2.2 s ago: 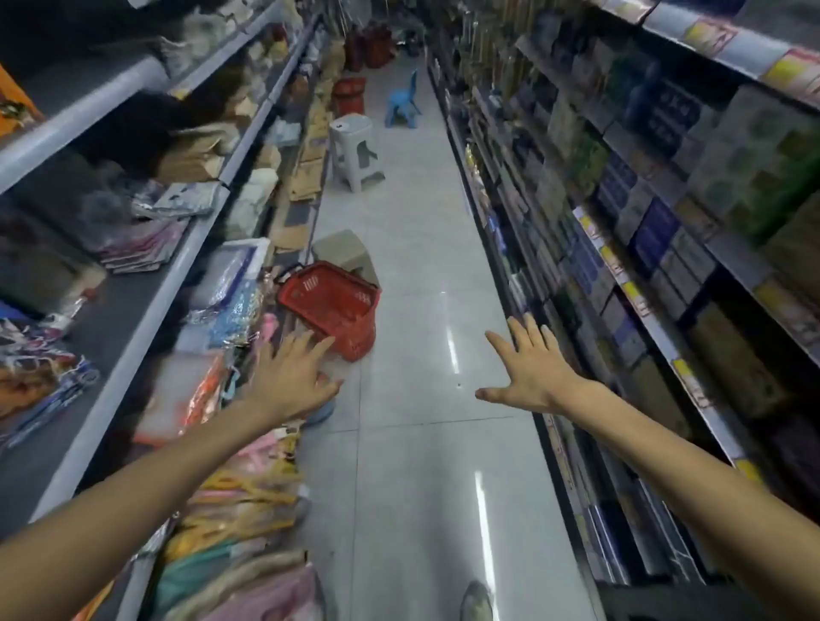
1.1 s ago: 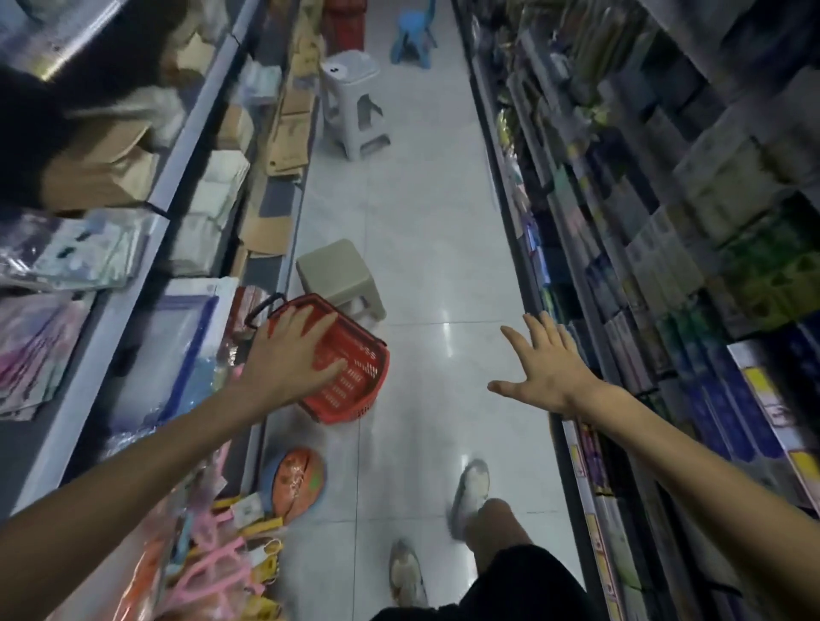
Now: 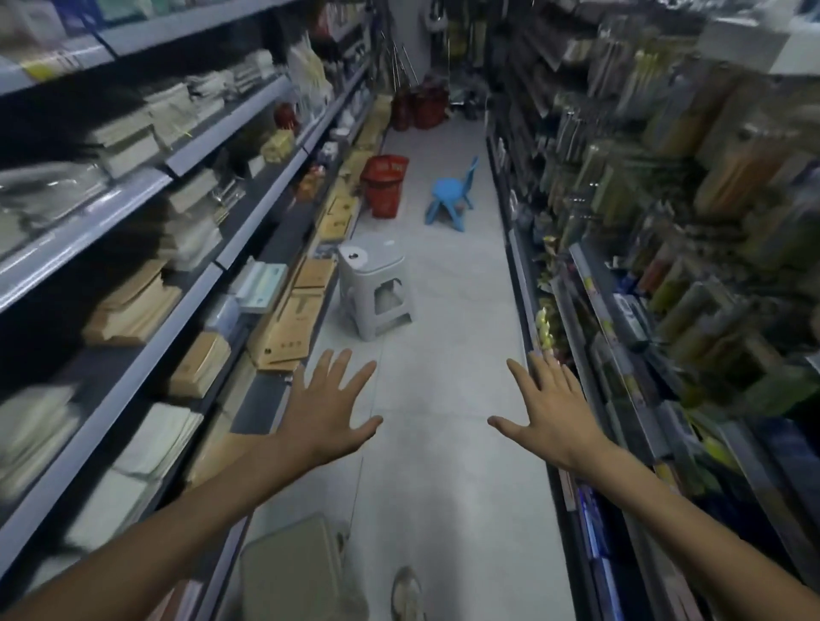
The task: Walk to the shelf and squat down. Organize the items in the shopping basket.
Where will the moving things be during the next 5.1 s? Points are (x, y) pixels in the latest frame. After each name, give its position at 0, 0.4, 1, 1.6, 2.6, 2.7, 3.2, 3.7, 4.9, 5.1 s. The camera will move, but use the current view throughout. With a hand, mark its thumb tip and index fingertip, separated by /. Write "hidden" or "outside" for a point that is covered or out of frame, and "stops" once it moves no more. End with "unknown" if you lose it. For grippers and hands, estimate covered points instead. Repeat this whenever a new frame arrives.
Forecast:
left hand: (381, 415)/(371, 358) (389, 260)/(382, 225) (421, 147)/(410, 134) (411, 99)/(402, 85) (401, 79)/(393, 73) (398, 76)/(390, 70) (377, 67)/(368, 65) (372, 84)/(361, 87) (390, 170)/(380, 164) (393, 165)/(383, 160)
right hand: (492, 412)/(514, 356) (479, 260)/(501, 229) (481, 150)/(495, 129) (456, 88)/(464, 78) (429, 67)/(429, 64) (423, 67)/(422, 63) (398, 61)/(395, 54) (382, 78)/(373, 77) (398, 169)/(388, 166) (400, 161)/(390, 158)

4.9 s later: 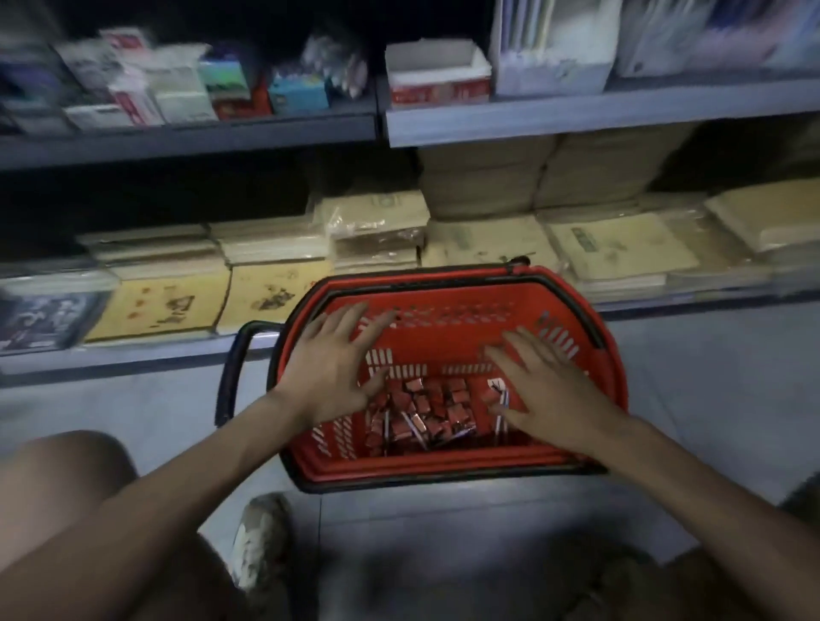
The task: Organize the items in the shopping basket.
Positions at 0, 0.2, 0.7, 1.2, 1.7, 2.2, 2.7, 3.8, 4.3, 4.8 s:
pair of white pens: (416, 430) (416, 430) (416, 430) (416, 430) (416, 430) (416, 430) (416, 430) (299, 486) (316, 436) (307, 420)
left hand: (388, 373)/(393, 310) (380, 383)/(379, 311) (355, 410)/(361, 354) (348, 426)/(348, 403) (306, 454)/(295, 432) unknown
right hand: (496, 411)/(494, 352) (488, 408)/(493, 342) (506, 388)/(499, 354) (556, 425)/(547, 398) (495, 419)/(498, 388) (403, 431)/(428, 394) (390, 433)/(406, 400) (334, 472)/(334, 472) (341, 447)/(343, 430) (332, 424)/(340, 412)

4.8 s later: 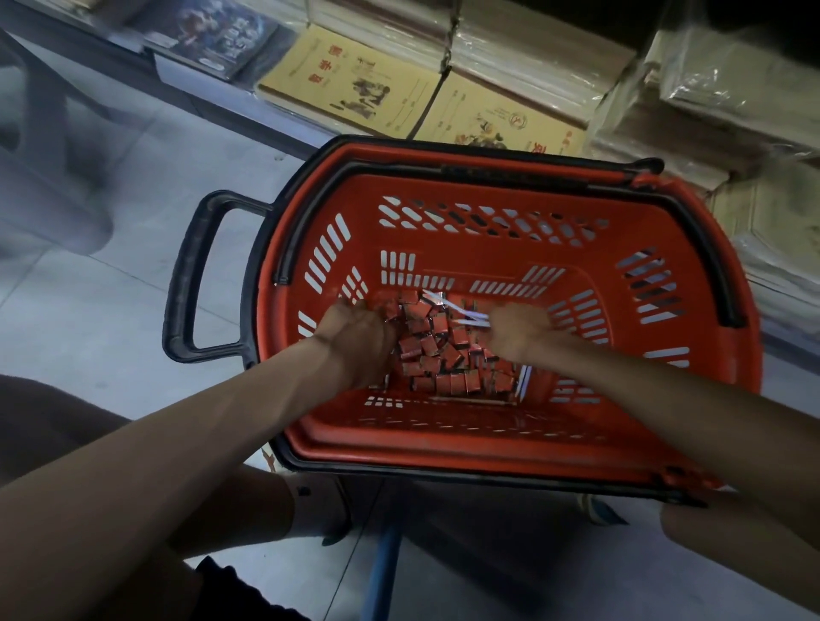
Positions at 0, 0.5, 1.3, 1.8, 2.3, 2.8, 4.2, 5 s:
pair of white pens: (466, 315) (480, 297) (546, 353) stops
pale yellow pen: (468, 401) (468, 401) (468, 401) (463, 395) (459, 389) (455, 384) (525, 350) (535, 343)
slim pale pen: (396, 354) (396, 354) (396, 354) (396, 354) (387, 357) (465, 381) (535, 363) (535, 363)
left hand: (397, 351)/(389, 332) (410, 348)/(406, 322) (384, 359)/(377, 345) (370, 359)/(377, 339) (396, 296)/(400, 245) (398, 313)/(399, 263) (439, 344)/(454, 298) (497, 370)/(513, 355)
right hand: (485, 331)/(493, 320) (489, 307)/(502, 300) (508, 380)/(494, 360) (429, 353)/(409, 349) (409, 367)/(402, 364) (471, 390)/(472, 386) (572, 359)/(557, 331) (679, 375)/(684, 366)

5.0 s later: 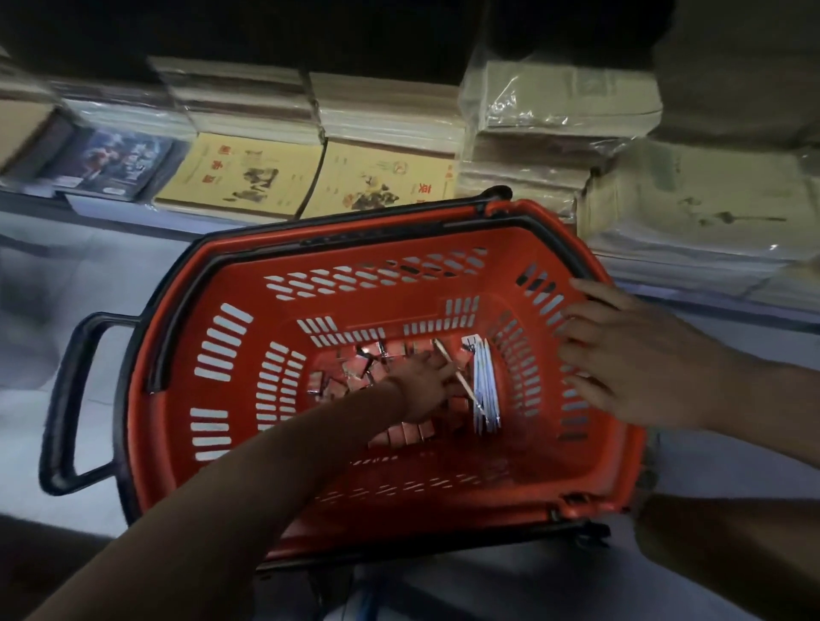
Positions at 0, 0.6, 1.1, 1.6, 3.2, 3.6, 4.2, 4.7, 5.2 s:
pale yellow pen: (457, 374) (480, 361) (480, 361) (480, 361) (480, 361) (477, 375) (472, 402) stops
handful of red erasers: (368, 371) (368, 371) (345, 365) (334, 371) stops
left hand: (439, 406)/(456, 386) (453, 383)/(467, 358) (372, 408)/(381, 393) (439, 420)/(450, 404) (411, 403)/(432, 379) unknown
right hand: (577, 381)/(582, 369) (571, 371)/(575, 384) (573, 372)/(575, 382) (573, 372)/(578, 381) (549, 381)/(568, 390) (551, 380)/(566, 388) (562, 388)/(575, 390) (526, 421)/(506, 375) (542, 428)/(539, 387)

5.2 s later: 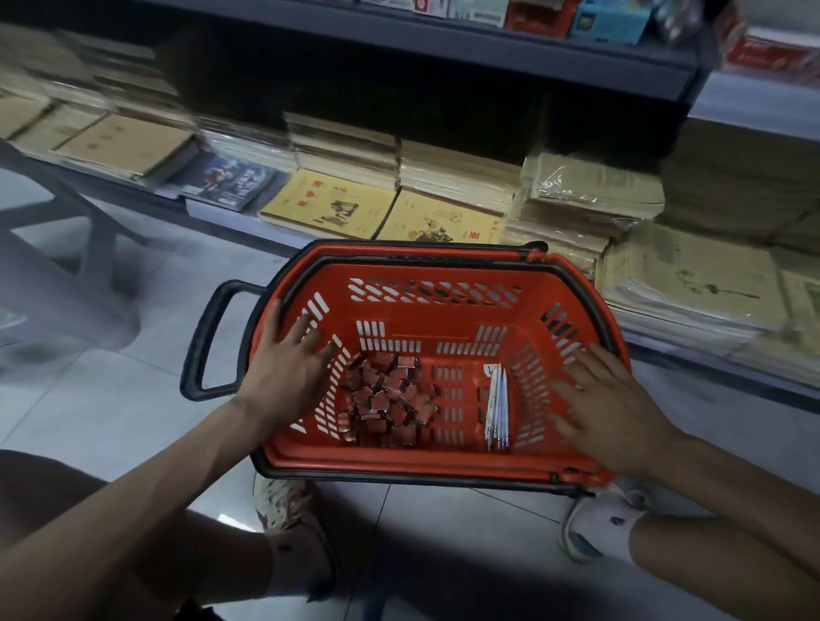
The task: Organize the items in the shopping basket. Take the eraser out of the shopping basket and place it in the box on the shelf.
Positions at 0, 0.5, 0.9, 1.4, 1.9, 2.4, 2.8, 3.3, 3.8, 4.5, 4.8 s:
handful of red erasers: (384, 387) (384, 387) (384, 387) (384, 387) (384, 387) (384, 387) (384, 387) (356, 366) (370, 351) (358, 346) (339, 368)
left hand: (323, 386)/(326, 350) (316, 367)/(301, 356) (304, 348)/(292, 316) (354, 357)/(342, 321) (343, 353)/(334, 310) (333, 344)/(327, 314) (334, 355)/(328, 319) (338, 354)/(328, 323) (344, 313)/(349, 322) (342, 306)/(342, 308) (330, 329)/(334, 330)
right hand: (559, 419)/(557, 391) (549, 363)/(562, 354) (520, 330)/(517, 314) (510, 337)/(504, 305) (409, 362)/(395, 323) (379, 409)/(357, 352) (374, 385)/(369, 357) (390, 374)/(382, 362) (378, 347)/(370, 330) (389, 305)/(373, 301) (423, 390)/(383, 377)

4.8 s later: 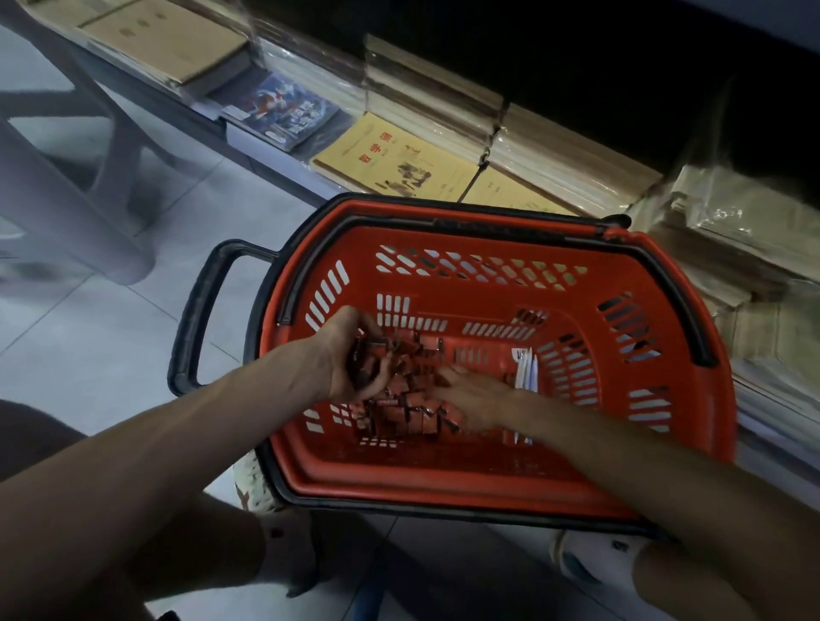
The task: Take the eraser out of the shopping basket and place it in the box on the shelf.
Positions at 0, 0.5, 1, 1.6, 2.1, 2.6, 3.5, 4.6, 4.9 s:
handful of red erasers: (370, 362) (381, 361) (381, 361) (384, 365) (397, 370) (441, 326) (419, 305) (562, 212) outside
red eraser with black end: hidden hidden hidden hidden hidden hidden hidden (723, 236) outside
left hand: (384, 342)/(389, 343) (399, 340)/(410, 343) (400, 342)/(411, 344) (398, 346)/(412, 349) (418, 332)/(422, 346) (438, 291)/(464, 316) (431, 263)/(446, 269) (702, 156)/(707, 175) outside
right hand: (466, 417)/(421, 389) (470, 425)/(420, 397) (481, 420)/(438, 405) (473, 425)/(441, 386) (469, 424)/(467, 411) (419, 318)/(428, 292) (492, 372)/(476, 371) (717, 259)/(706, 228) outside

